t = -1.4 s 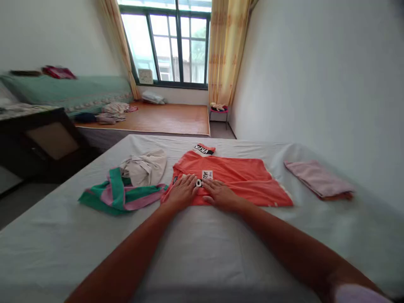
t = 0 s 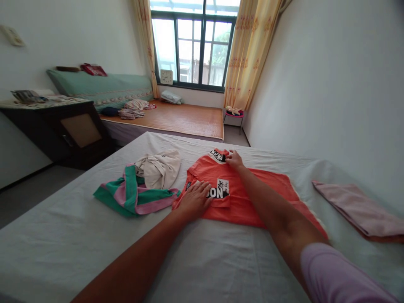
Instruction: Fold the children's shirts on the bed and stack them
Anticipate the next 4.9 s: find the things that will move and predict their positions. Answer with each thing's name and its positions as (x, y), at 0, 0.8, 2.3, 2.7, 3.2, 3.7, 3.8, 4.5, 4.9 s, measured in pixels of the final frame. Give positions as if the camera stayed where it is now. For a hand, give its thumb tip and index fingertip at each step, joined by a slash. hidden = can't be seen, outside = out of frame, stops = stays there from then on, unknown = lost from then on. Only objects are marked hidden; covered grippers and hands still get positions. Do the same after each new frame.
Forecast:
orange printed T-shirt: (239, 194) (243, 197) (242, 196) (241, 198) (247, 205) (247, 205) (247, 204) (248, 202) (248, 200)
left hand: (212, 198)/(212, 186) (210, 190)/(216, 180) (195, 167)/(194, 169) (211, 187)/(212, 186) (213, 199)/(215, 199) (211, 180)/(208, 181) (213, 190)/(210, 190) (216, 186)/(222, 183) (219, 193)/(221, 184)
right hand: (227, 160)/(229, 150) (280, 180)/(273, 174) (296, 184)/(298, 185) (278, 189)/(275, 182) (243, 213)/(237, 190) (235, 195)/(229, 192) (235, 206)/(230, 204) (238, 202)/(232, 194) (230, 221)/(224, 200)

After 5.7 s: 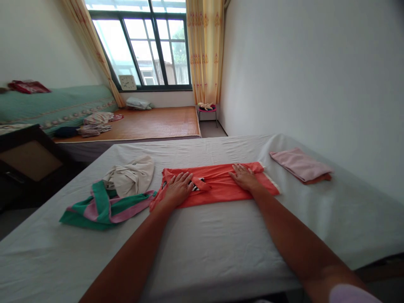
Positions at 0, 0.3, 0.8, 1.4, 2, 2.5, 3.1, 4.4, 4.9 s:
orange printed T-shirt: (216, 184) (215, 184) (216, 184) (214, 184) (188, 191) (186, 188) (186, 188) (196, 184) (195, 186)
left hand: (192, 184)/(193, 175) (192, 184)/(192, 176) (192, 184)/(192, 176) (192, 184)/(192, 176) (174, 167)/(184, 173) (169, 178)/(167, 170) (178, 180)/(178, 174) (177, 172)/(180, 169) (188, 176)/(192, 168)
right hand: (230, 173)/(232, 166) (241, 170)/(242, 165) (259, 169)/(265, 168) (254, 169)/(256, 170) (190, 163)/(190, 160) (217, 168)/(215, 167) (196, 184)/(196, 176) (195, 185)/(191, 171) (203, 176)/(198, 171)

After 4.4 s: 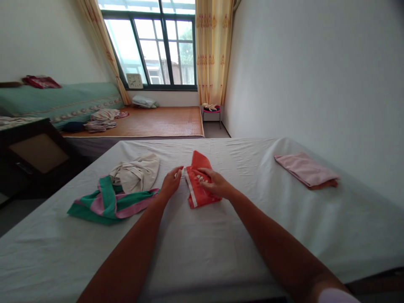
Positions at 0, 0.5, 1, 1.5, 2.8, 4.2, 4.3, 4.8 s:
orange printed T-shirt: (202, 183) (201, 185) (200, 185) (221, 165) hidden (314, 168) stops
cream cartoon T-shirt: (136, 173) (136, 173) (136, 173) (136, 173) (136, 173) (196, 177) (208, 174) (211, 181)
left hand: (182, 171)/(185, 168) (193, 175)/(198, 167) (194, 180)/(195, 173) (192, 176)/(192, 168) (193, 182)/(195, 176) (211, 195)/(221, 190) (204, 188)/(212, 183) (182, 179)/(183, 176)
right hand: (201, 184)/(197, 170) (209, 176)/(203, 171) (207, 178)/(211, 169) (225, 166)/(228, 159) unknown

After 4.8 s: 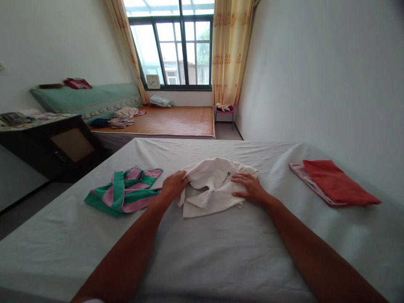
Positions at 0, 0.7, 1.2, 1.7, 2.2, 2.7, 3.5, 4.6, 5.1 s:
cream cartoon T-shirt: (215, 184) (209, 182) (216, 174) (213, 170) (215, 171) (212, 181) (213, 191) (220, 191) (221, 190)
left hand: (186, 179)/(188, 177) (172, 169)/(174, 162) (161, 161)/(164, 154) (199, 194)/(203, 180) (196, 191)/(198, 189) (177, 191)/(179, 188) (174, 174)/(174, 171) (173, 182)/(180, 176) (173, 182)/(180, 176)
right hand: (235, 188)/(233, 180) (240, 194)/(239, 195) (266, 164)/(258, 166) (251, 176)/(253, 170) (257, 170)/(259, 166) (250, 176)/(250, 173) (251, 176)/(255, 171) (250, 153)/(248, 154) (242, 153)/(244, 146)

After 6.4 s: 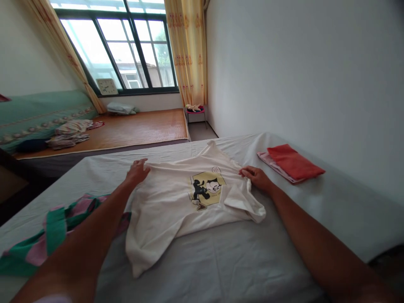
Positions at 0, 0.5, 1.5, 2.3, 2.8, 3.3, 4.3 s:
cream cartoon T-shirt: (196, 194) (200, 196) (201, 214) (194, 197) (194, 192) (193, 195) (192, 195)
left hand: (150, 167)/(150, 164) (147, 257)/(158, 246) (123, 265)/(139, 252) (137, 214)/(142, 207) (145, 218)/(149, 202) (143, 226)/(147, 222) (135, 221)/(135, 220)
right hand: (243, 172)/(240, 174) (258, 199)/(258, 198) (283, 263)/(260, 239) (243, 178)/(240, 176) (247, 186)/(243, 174) (244, 186)/(240, 176) (240, 185)/(235, 180)

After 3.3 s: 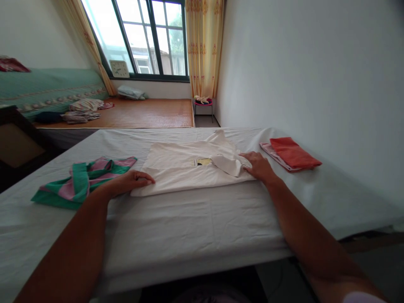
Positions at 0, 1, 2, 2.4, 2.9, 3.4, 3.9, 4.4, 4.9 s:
left hand: (152, 184)/(154, 185) (145, 180)/(144, 181) (171, 177)/(171, 168) (160, 171)/(161, 165) (208, 164)/(209, 161) (214, 155)/(214, 152) (213, 166)/(220, 167) (223, 169)/(226, 163) (193, 156)/(192, 151)
right hand: (243, 168)/(240, 158) (239, 166)/(234, 162) (230, 169)/(230, 161) (238, 165)/(239, 158) (228, 168)/(226, 160) (233, 164)/(229, 159) (240, 158)/(243, 155) (227, 166)/(223, 159) (226, 167)/(224, 160)

